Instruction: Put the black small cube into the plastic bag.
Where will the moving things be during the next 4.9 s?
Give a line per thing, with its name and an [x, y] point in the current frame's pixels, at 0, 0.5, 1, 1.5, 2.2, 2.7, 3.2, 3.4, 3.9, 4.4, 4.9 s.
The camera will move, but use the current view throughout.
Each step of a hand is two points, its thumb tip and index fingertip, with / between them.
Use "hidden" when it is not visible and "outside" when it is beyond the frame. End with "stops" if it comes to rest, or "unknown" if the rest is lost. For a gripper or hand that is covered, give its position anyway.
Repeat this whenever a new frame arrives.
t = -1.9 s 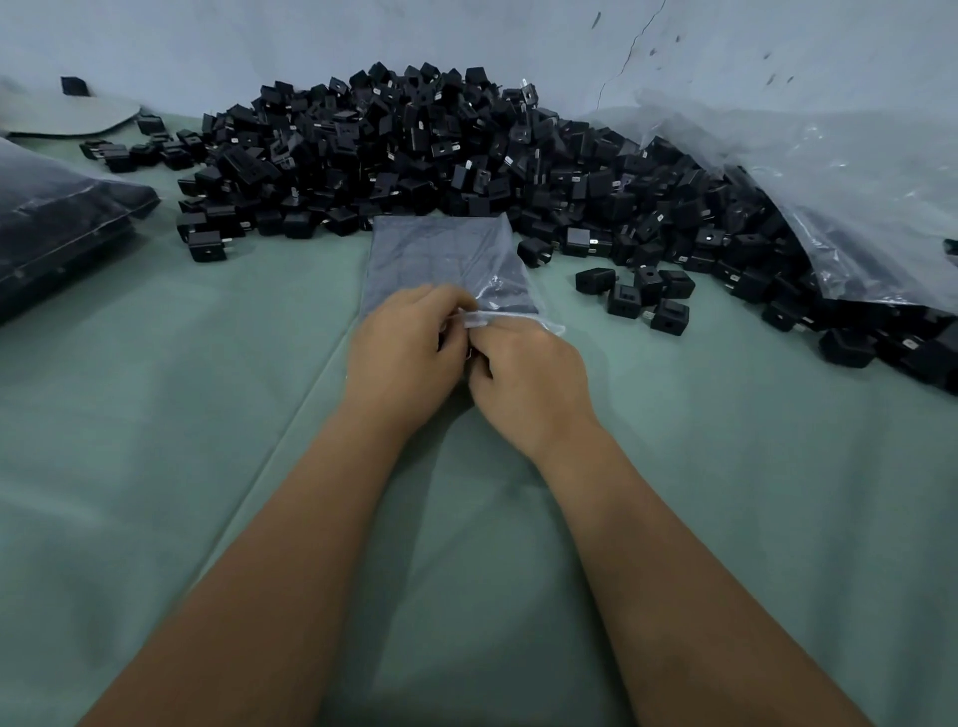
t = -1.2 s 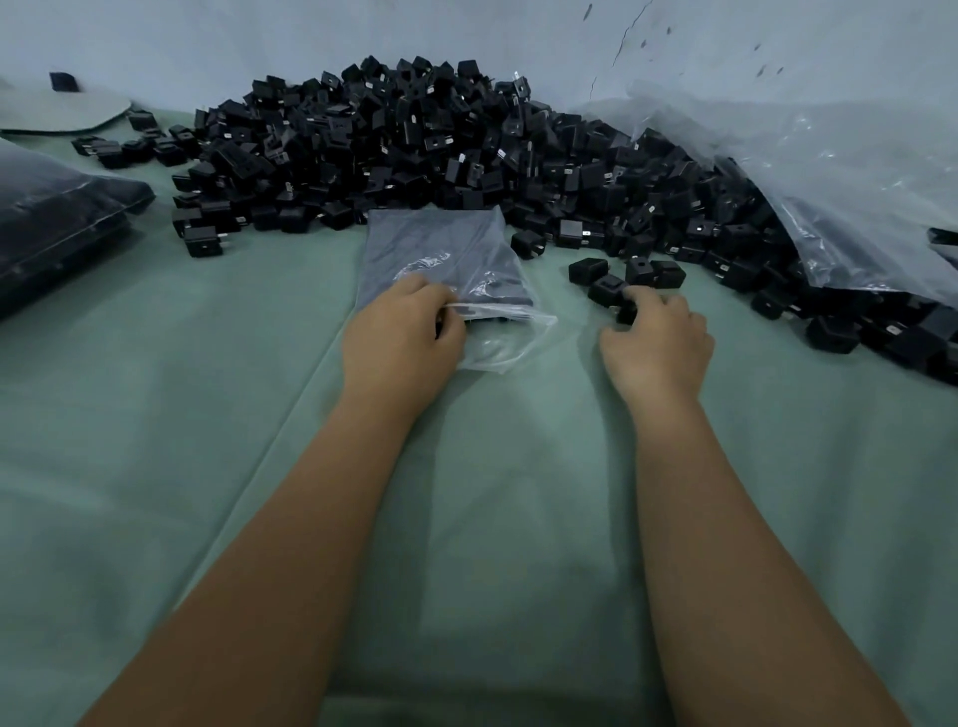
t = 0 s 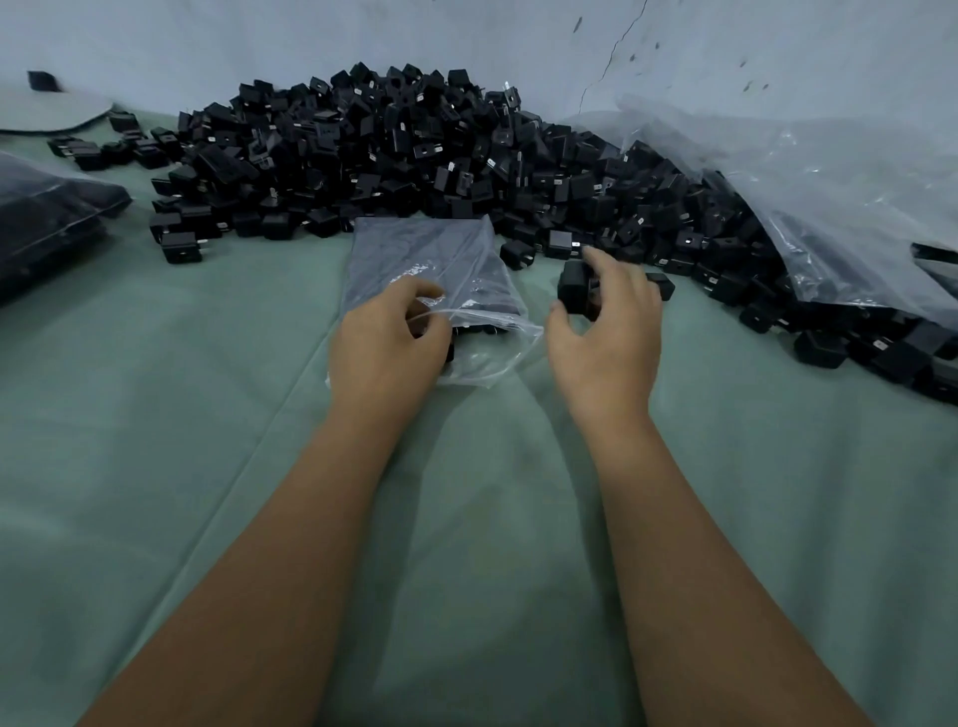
black cube plug adapter: [575, 286] [479, 367] [476, 360] [472, 356] [469, 351] [468, 343] [473, 340] [472, 345] [462, 338] [472, 347] [472, 347]
left hand: [432, 318]/[441, 289] [427, 316]/[439, 296] [429, 306]/[439, 293] [431, 306]/[442, 297] [432, 308]/[442, 298] [431, 309]/[439, 298] [420, 293]/[431, 279] [420, 294]/[430, 280] [427, 302]/[434, 288] [460, 338]/[471, 321] [460, 338]/[472, 330]
right hand: [558, 301]/[585, 247] [465, 374]/[466, 353] [474, 376]/[469, 348] [473, 369]/[470, 333] [482, 351]/[478, 325] [483, 344]/[487, 328] [471, 357]/[468, 312] [474, 358]/[467, 326] [476, 346]/[477, 327] [503, 328]/[488, 326] [555, 328]/[566, 291]

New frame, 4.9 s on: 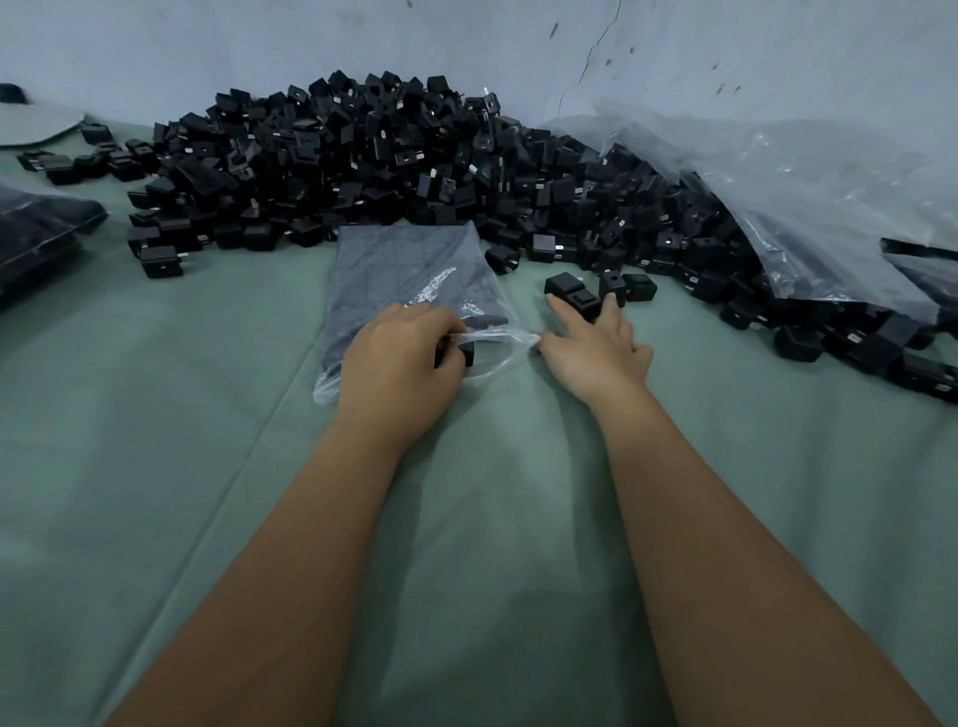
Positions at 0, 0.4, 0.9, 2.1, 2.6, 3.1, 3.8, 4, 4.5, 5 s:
clear zip bag of black cubes: [413, 297] [413, 299] [412, 300] [413, 300] [414, 301] [414, 302] [425, 308] [428, 304] [430, 291] [434, 290]
black cube plug adapter: [582, 304] [565, 309] [558, 339] [498, 361] [496, 361] [496, 358] hidden hidden hidden hidden
left hand: [448, 345]/[459, 337] [445, 343]/[457, 336] [447, 342]/[459, 337] [453, 333]/[462, 323] [452, 334]/[463, 328] [459, 338]/[470, 334] [491, 356]/[493, 361] [484, 359]/[494, 356] [510, 355]/[515, 350] [517, 364]/[522, 362]
right hand: [541, 332]/[550, 295] [556, 326]/[566, 293] [533, 344]/[568, 307] [488, 365]/[510, 356] [501, 370]/[517, 342] [521, 360]/[529, 347] [529, 363]/[540, 358] [562, 334]/[550, 342] [593, 305]/[595, 270] [607, 288]/[627, 275]

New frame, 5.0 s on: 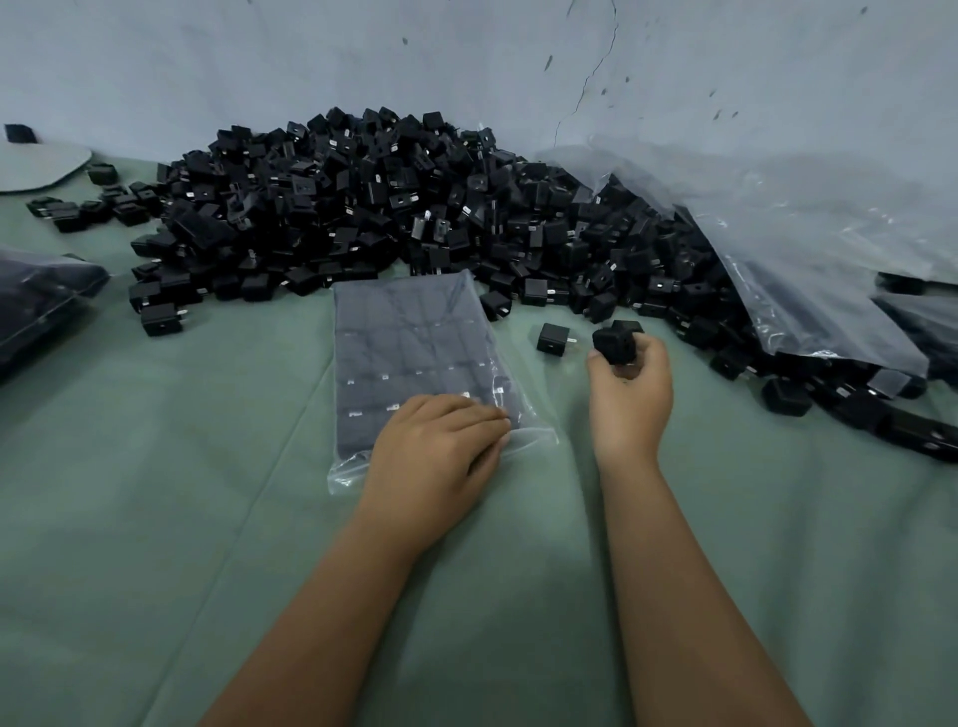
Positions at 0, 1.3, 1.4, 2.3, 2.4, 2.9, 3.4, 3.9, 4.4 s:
clear zip bag of black cubes: [419, 364] [414, 363] [414, 365] [409, 367] [409, 366] [402, 360] [390, 350] [389, 353] [403, 359]
black cube plug adapter: [614, 345] [421, 435] [420, 434] [415, 432] [410, 432] hidden hidden hidden hidden
left hand: [500, 438]/[506, 432] [397, 423]/[395, 413] [393, 423]/[393, 409] [390, 415]/[388, 407] [390, 414]/[386, 407] [394, 403]/[392, 394] [401, 401]/[397, 399] [397, 400]/[398, 392] [398, 404]/[400, 407]
right hand: [593, 349]/[612, 338] [431, 422]/[432, 432] [438, 431]/[427, 429] [434, 465]/[420, 424] [431, 463]/[416, 420] [376, 381]/[389, 342] [352, 326]/[380, 318] [368, 334]/[376, 319] [487, 380]/[471, 366]

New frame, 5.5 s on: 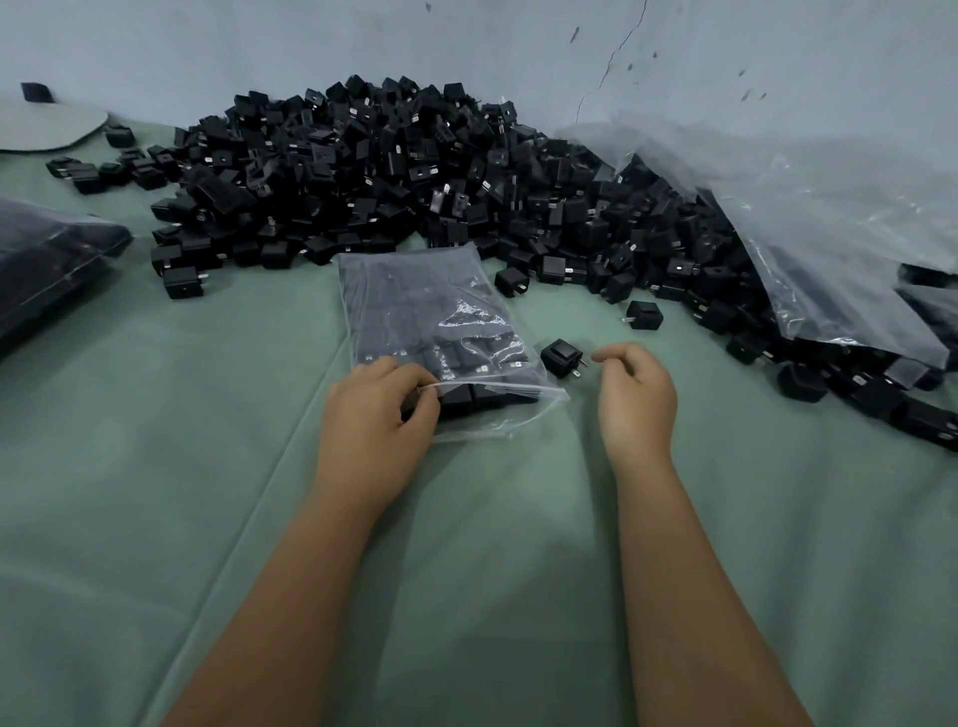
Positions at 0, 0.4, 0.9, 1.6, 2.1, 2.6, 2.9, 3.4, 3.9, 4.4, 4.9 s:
black cube plug adapter: [561, 358] [560, 352] [448, 397] hidden hidden hidden hidden hidden hidden hidden hidden
black cube plug adapter: [644, 315] [644, 315] [644, 315] [644, 315] [644, 315] [644, 315] [644, 315] [644, 315] [644, 315] [644, 315] [558, 362]
bunch of black cube plug adapters: hidden hidden hidden hidden hidden hidden hidden [869, 389] [828, 349] [807, 357] [631, 332]
left hand: [429, 387]/[437, 394] [431, 388]/[439, 395] [420, 367]/[423, 369] [420, 370]/[421, 369] [422, 368]/[419, 364] [425, 367]/[423, 367] [425, 369]/[423, 369] [436, 380]/[431, 383] [725, 423]/[740, 392] [674, 391]/[694, 380] [634, 410]/[666, 386]
right hand: [613, 367]/[588, 357] [591, 373]/[571, 351] [480, 390]/[480, 414] [439, 410]/[426, 373] [428, 359]/[445, 377] [389, 302]/[406, 271] [426, 382]/[413, 356] [596, 304]/[584, 293] [807, 293]/[827, 274] [862, 319]/[863, 317] [718, 310]/[705, 301]

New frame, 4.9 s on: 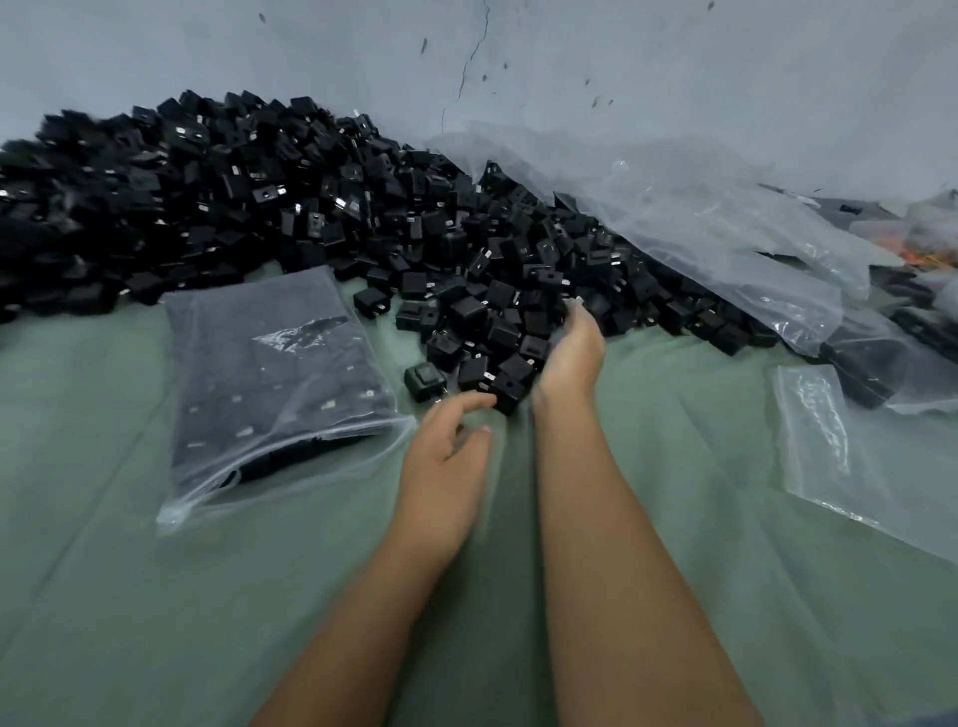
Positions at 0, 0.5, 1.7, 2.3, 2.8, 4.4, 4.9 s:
clear zip bag of black cubes: [274, 381] [274, 381] [253, 367] [254, 365] [248, 365] [245, 369] [251, 372]
black cube plug adapter: hidden [491, 388] [267, 426] [283, 430] hidden hidden hidden
left hand: [482, 426]/[504, 399] [181, 373]/[206, 357] [223, 410]/[227, 411] [246, 420]/[252, 411] [235, 410]/[242, 394] [242, 407]/[261, 409] [249, 414]/[264, 421]
right hand: [566, 312]/[557, 304] [475, 388]/[490, 358] [282, 464]/[271, 449] [296, 451]/[299, 443] [241, 444]/[266, 414] [313, 396]/[309, 407] [418, 387]/[418, 354]

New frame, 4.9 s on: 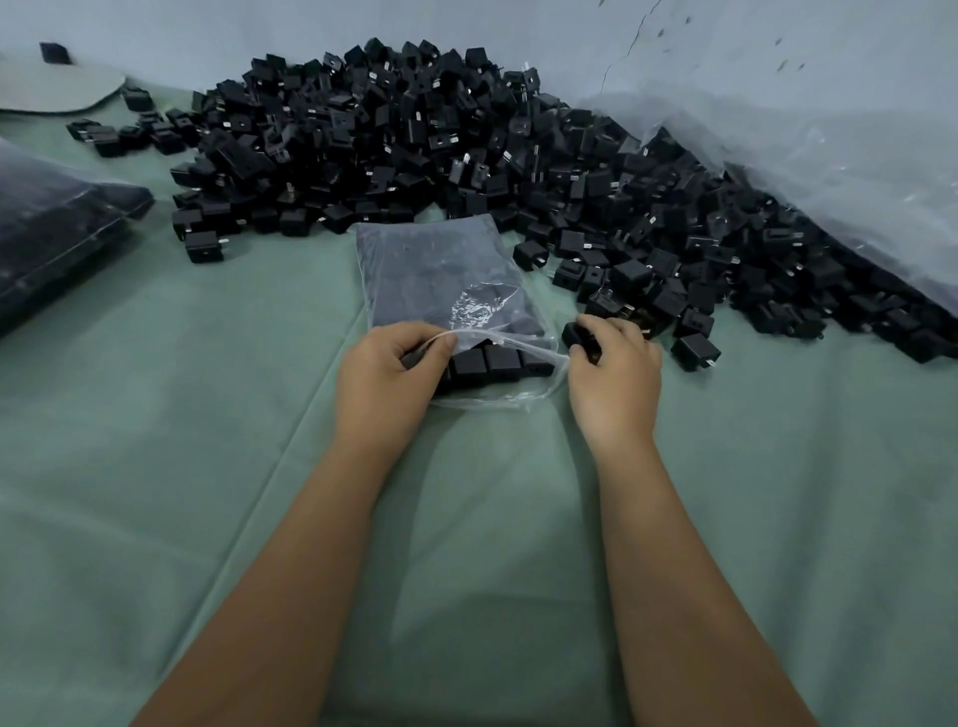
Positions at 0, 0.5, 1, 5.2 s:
black cube plug adapter: [581, 340] [535, 342] [459, 343] hidden
left hand: [449, 335]/[459, 344] [444, 330]/[456, 326] [431, 323]/[437, 317] [433, 338]/[439, 307]
right hand: [582, 340]/[584, 308] [526, 348]/[537, 322] [465, 367]/[474, 368] [470, 350]/[448, 323]

